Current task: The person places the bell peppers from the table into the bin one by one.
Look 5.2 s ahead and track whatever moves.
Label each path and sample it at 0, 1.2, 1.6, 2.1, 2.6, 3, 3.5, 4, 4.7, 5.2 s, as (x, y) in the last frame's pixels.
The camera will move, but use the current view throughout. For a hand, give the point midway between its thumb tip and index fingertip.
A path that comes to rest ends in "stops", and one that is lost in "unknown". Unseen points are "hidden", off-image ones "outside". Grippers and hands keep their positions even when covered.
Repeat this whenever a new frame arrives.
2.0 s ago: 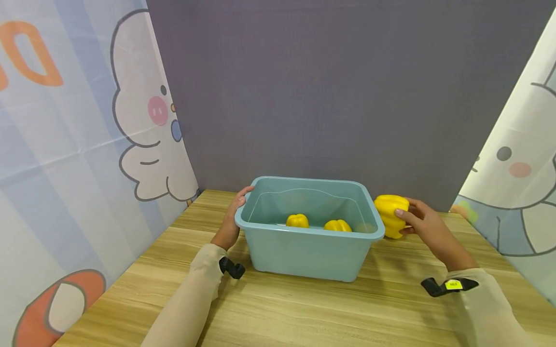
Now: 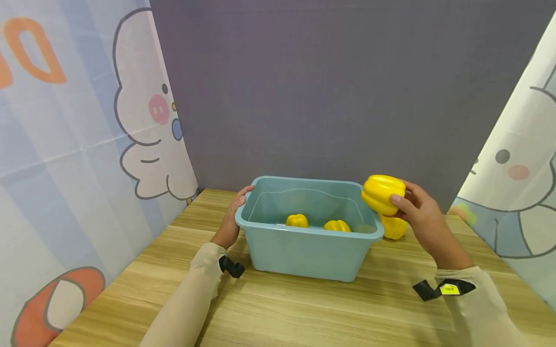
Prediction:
yellow bell pepper: (384, 195) (362, 171) (352, 170) (337, 168) (324, 169) (320, 172) (314, 179) (314, 184) (312, 216) (312, 216)
right hand: (398, 190) (374, 165) (363, 164) (347, 162) (334, 162) (329, 165) (320, 174) (321, 178) (323, 176) (325, 175)

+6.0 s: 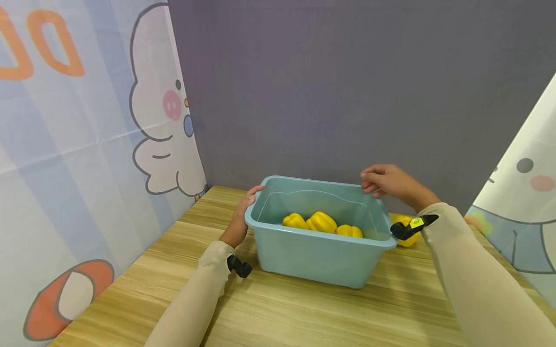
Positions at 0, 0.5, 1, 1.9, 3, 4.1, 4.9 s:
yellow bell pepper: (406, 231) (406, 231) (406, 231) (406, 231) (406, 231) (419, 223) (419, 224)
right hand: (364, 176) (385, 181) (395, 192) (413, 211) (430, 223) (412, 221) (409, 226)

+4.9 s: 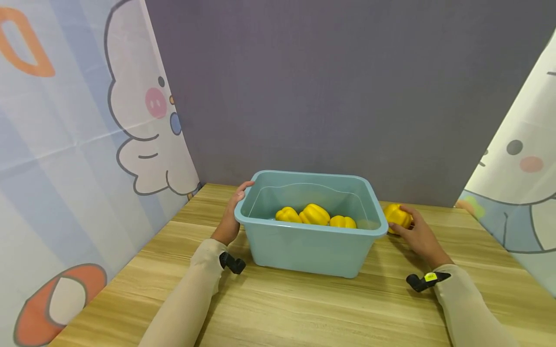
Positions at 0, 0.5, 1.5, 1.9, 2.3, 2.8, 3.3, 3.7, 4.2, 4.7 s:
yellow bell pepper: (398, 218) (401, 219) (403, 221) (404, 223) (405, 223) (405, 222) (404, 220) (408, 217) (410, 215) (407, 211)
right hand: (402, 216) (407, 218) (415, 219) (418, 220) (420, 220) (421, 218) (419, 217) (425, 215) (429, 212) (425, 208)

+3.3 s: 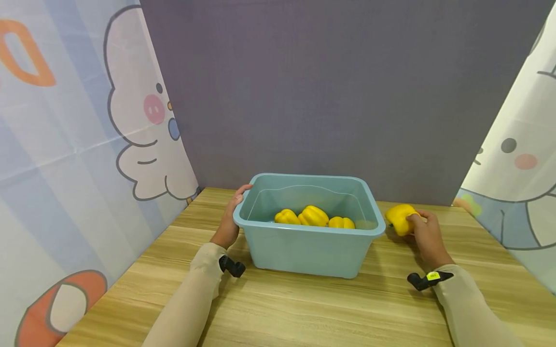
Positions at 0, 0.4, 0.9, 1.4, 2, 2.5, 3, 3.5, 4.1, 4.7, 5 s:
yellow bell pepper: (401, 220) (405, 217) (407, 214) (404, 211) (406, 205) (399, 198) (398, 189) (389, 182) (383, 180) (379, 177) (373, 176)
right hand: (416, 216) (422, 214) (426, 211) (422, 207) (425, 200) (418, 193) (417, 185) (407, 181) (401, 178) (396, 173) (390, 170)

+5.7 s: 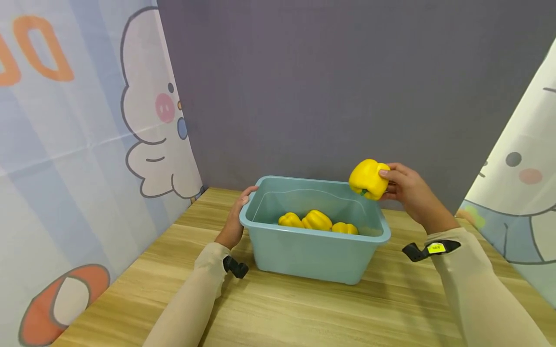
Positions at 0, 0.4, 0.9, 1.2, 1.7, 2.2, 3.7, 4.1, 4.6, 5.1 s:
yellow bell pepper: (369, 179) (356, 187) (345, 189) (340, 189) (331, 190) (325, 190) hidden hidden hidden hidden
right hand: (382, 172) (367, 180) (351, 179) (344, 180) (336, 181) (329, 182) (327, 183) (332, 183) (355, 180) (378, 185)

